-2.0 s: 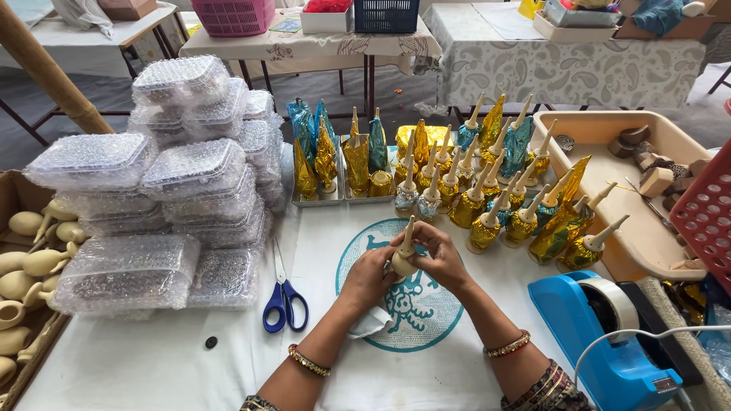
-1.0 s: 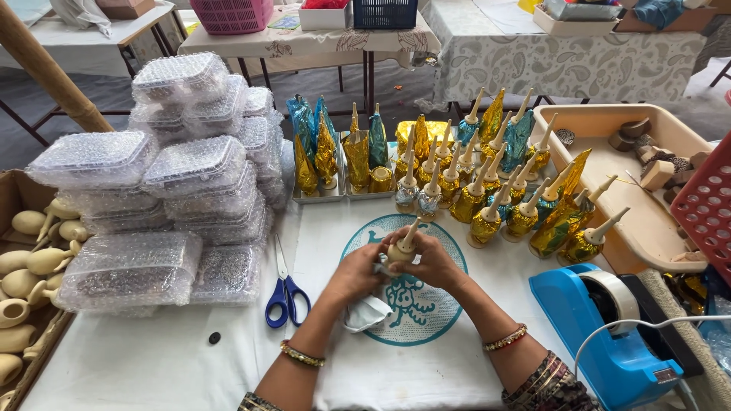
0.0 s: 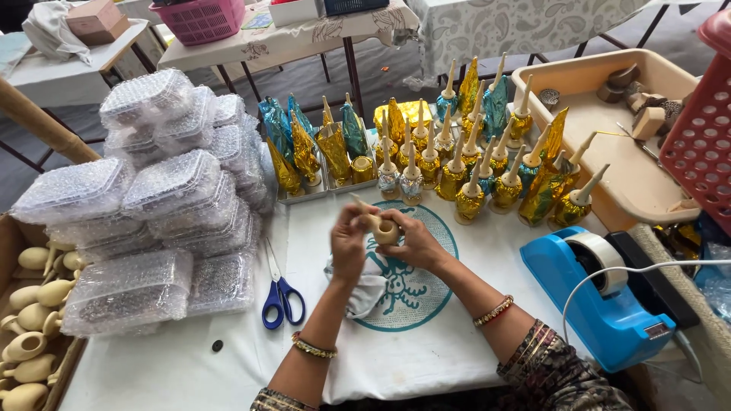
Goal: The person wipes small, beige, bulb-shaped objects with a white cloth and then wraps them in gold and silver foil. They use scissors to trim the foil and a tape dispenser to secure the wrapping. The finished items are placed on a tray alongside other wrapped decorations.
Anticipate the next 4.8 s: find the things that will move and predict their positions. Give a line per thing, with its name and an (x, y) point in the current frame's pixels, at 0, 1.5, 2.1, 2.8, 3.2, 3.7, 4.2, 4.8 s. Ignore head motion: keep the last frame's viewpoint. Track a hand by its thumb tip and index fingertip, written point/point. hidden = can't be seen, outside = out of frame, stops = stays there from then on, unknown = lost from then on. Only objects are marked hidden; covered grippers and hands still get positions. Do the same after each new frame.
beige tapered stopper stem: (364, 213) (331, 242) stops
gold and silver foil sheet: hidden hidden (704, 220) (627, 236) (628, 263) (619, 259) (523, 228) (523, 227)
bunch of gold foil sheets: hidden (683, 241) (691, 234) (685, 231) (691, 234) (698, 227) (647, 213) (636, 224)
left hand: (370, 219)/(373, 213) (385, 247)/(387, 230) (382, 243)/(386, 231) (386, 240)/(394, 229) (557, 306)/(581, 252) (591, 279)/(593, 275) (488, 248)/(480, 253) (486, 242)/(479, 238)
right hand: (375, 253)/(377, 218) (696, 260)/(696, 240) outside (660, 263)/(664, 266) (610, 296)/(619, 286) (643, 298)/(661, 281) (673, 268)/(671, 267) (651, 250)/(646, 235)

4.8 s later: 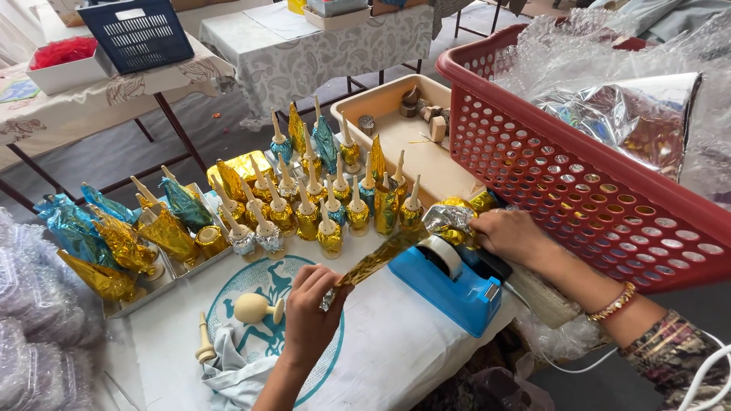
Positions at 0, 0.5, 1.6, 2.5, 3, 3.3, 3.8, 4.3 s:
beige bulb-shaped pot: (254, 308) (254, 308) (235, 319) (260, 281) (298, 244) (253, 309) (267, 294) (260, 304)
gold and silver foil sheet: (377, 258) (224, 280) (208, 284) (252, 306) (273, 312) (269, 326) (246, 280) (244, 296)
bunch of gold foil sheets: (459, 219) (471, 200) (483, 229) stops
left hand: (352, 285)/(344, 283) (191, 304)/(183, 308) (192, 309)/(188, 311) (260, 331)/(266, 313) (250, 316)/(239, 302) (244, 329)/(231, 305) (242, 311)/(244, 307) (254, 351)/(268, 343)
right hand: (477, 234)/(470, 222) (496, 215)/(492, 212) (265, 343)/(244, 299) (277, 292)/(267, 271) (303, 255)/(309, 228) (275, 315)/(256, 290) (285, 306)/(275, 277) (284, 306)/(277, 288)

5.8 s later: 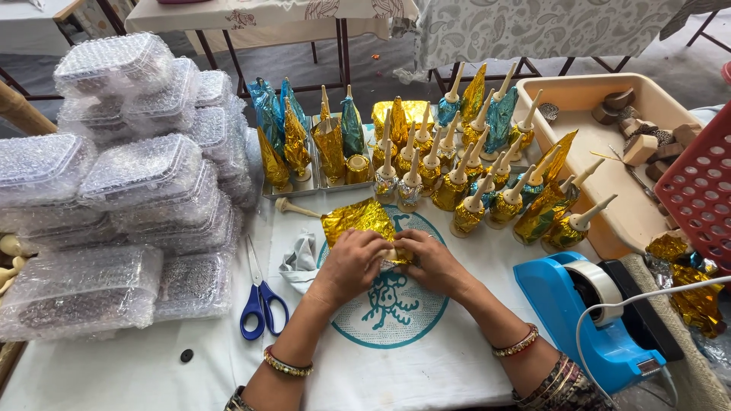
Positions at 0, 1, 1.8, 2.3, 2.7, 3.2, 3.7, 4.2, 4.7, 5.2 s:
gold and silver foil sheet: (361, 225) (381, 242) (376, 240) (374, 239) (377, 246) (378, 245) (381, 251) (373, 261) (372, 267) (387, 263)
left hand: (382, 256)/(388, 246) (384, 278)/(380, 255) (388, 270)/(380, 259) (383, 255)/(380, 253) (376, 240)/(369, 239) (376, 276)/(369, 254) (386, 273)/(372, 255) (370, 254)/(365, 236) (372, 250)/(374, 247) (380, 275)/(377, 255)
right hand: (395, 270)/(391, 246) (396, 256)/(390, 230) (391, 273)/(398, 260) (383, 286)/(383, 265) (378, 292)/(377, 256) (379, 277)/(384, 251) (384, 287)/(379, 253) (383, 290)/(376, 256) (381, 290)/(377, 256) (381, 288)/(382, 236)

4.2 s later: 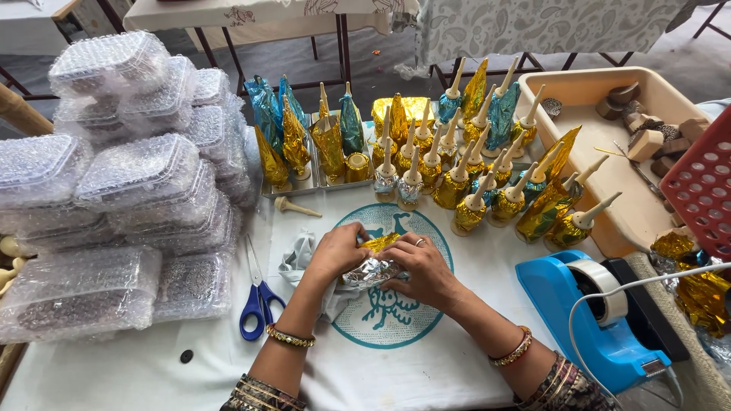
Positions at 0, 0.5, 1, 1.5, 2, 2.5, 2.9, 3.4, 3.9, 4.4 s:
white wiping cloth: (298, 261) (298, 261) (298, 261) (298, 261) (309, 294) (287, 287) stops
gold and silver foil sheet: (373, 260) (373, 267) (387, 263) (390, 257) (383, 257) (379, 256) (381, 258) (375, 258) (388, 256) (387, 258)
left hand: (371, 254)/(365, 235) (373, 249)/(375, 246) (381, 275)/(378, 254) (385, 264)/(383, 250) (302, 281)/(305, 273) (256, 225)/(264, 215) (266, 214)/(276, 205) (240, 208)/(253, 203) (388, 269)/(387, 245) (388, 271)/(385, 247)
right hand: (383, 290)/(377, 256) (381, 290)/(377, 256) (381, 288)/(382, 236) (387, 277)/(386, 230) (389, 274)/(391, 244) (389, 273)/(388, 244) (391, 274)/(389, 248) (386, 275)/(386, 246) (388, 275)/(391, 236) (387, 275)/(390, 236)

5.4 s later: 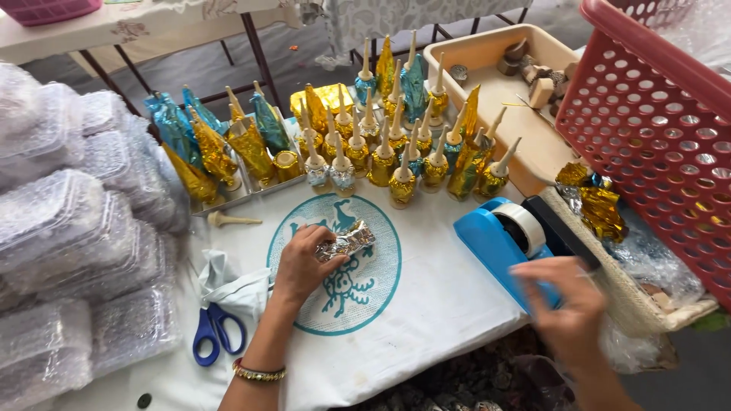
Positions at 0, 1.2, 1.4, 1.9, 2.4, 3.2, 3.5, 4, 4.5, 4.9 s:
gold and silver foil sheet: (346, 241) (327, 244) (335, 233) (346, 228) (343, 238) (345, 234) (349, 229) (349, 228) (343, 240) (345, 231)
left hand: (349, 261)/(332, 242) (342, 249)/(319, 219) (323, 237)/(322, 228) (336, 245)/(339, 231) (331, 238)/(330, 235) (334, 234)/(327, 235) (348, 240)/(341, 232) (348, 241)/(344, 229) (335, 240)/(336, 228) (322, 238)/(326, 218)
right hand: (522, 275)/(520, 273) (339, 257)/(331, 232) (344, 251)/(341, 219) (347, 243)/(349, 212) (344, 260)/(340, 227) (345, 256)/(343, 222) (347, 246)/(349, 216) (348, 247)/(348, 213) (346, 260)/(343, 224) (347, 255)/(344, 222)

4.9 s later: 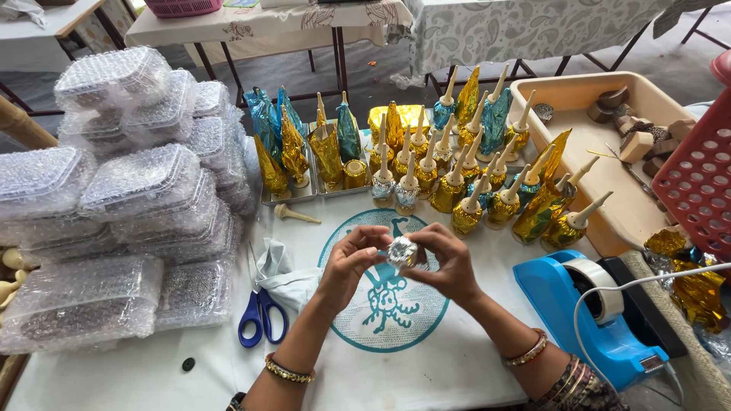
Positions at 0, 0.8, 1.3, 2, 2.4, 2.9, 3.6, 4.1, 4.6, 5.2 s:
beige bulb-shaped pot: hidden (400, 249) (388, 246) (398, 250) (399, 253) (398, 261) (401, 249) (385, 234) (393, 252) (395, 250)
gold and silver foil sheet: (402, 252) (400, 248) (388, 245) (398, 249) (399, 249) (398, 257) (401, 245) (385, 231) (392, 250) (395, 247)
left hand: (377, 254)/(385, 235) (408, 269)/(398, 234) (399, 263)/(385, 230) (407, 275)/(396, 229) (392, 265)/(392, 260) (387, 266)/(390, 264) (407, 264)/(405, 259) (394, 249)/(393, 243) (400, 262)/(400, 253) (391, 261)/(390, 257)
right hand: (399, 277)/(403, 243) (416, 257)/(406, 236) (405, 264)/(405, 245) (409, 264)/(407, 244) (411, 259)/(412, 240) (406, 265)/(404, 247) (413, 255)/(413, 246) (412, 249)/(409, 244) (408, 258)/(402, 251) (402, 263)/(395, 257)

